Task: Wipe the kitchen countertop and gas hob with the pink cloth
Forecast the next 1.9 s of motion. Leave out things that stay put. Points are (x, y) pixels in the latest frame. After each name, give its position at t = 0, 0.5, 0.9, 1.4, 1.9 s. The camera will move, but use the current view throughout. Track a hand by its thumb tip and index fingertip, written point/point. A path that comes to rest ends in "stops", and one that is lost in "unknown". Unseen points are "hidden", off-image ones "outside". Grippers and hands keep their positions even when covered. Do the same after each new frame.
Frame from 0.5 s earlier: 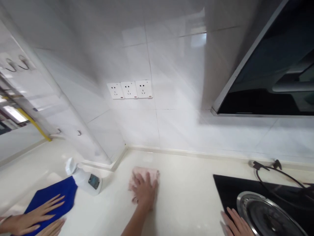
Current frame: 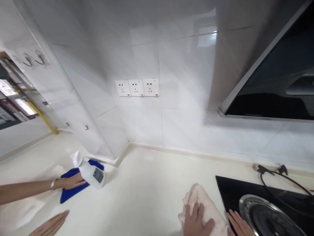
pink cloth: (202, 213) (137, 212) (147, 206) (195, 235) outside
left hand: outside/(213, 222) (147, 212)/(141, 202) (160, 206)/(155, 193) outside outside/(145, 233)

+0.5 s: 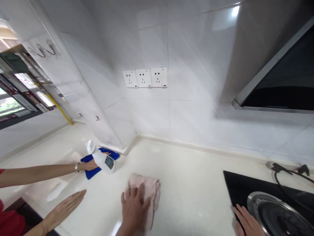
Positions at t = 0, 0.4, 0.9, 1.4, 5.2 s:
pink cloth: (144, 197) (153, 193) (199, 222) (146, 223) (139, 187)
left hand: (153, 198)/(147, 189) (165, 194)/(160, 181) outside/(210, 234) (153, 233)/(151, 215) (144, 185)/(140, 175)

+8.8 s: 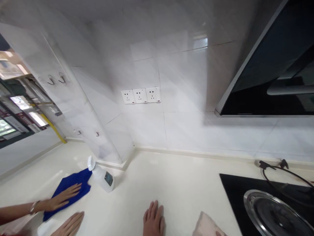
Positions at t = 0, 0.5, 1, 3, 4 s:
pink cloth: hidden hidden (209, 200) (186, 217) (176, 208)

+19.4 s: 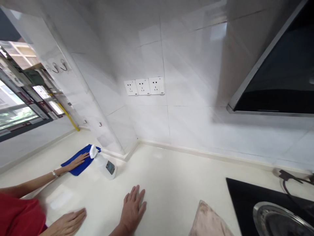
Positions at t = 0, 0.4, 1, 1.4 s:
pink cloth: hidden hidden (162, 189) (204, 184)

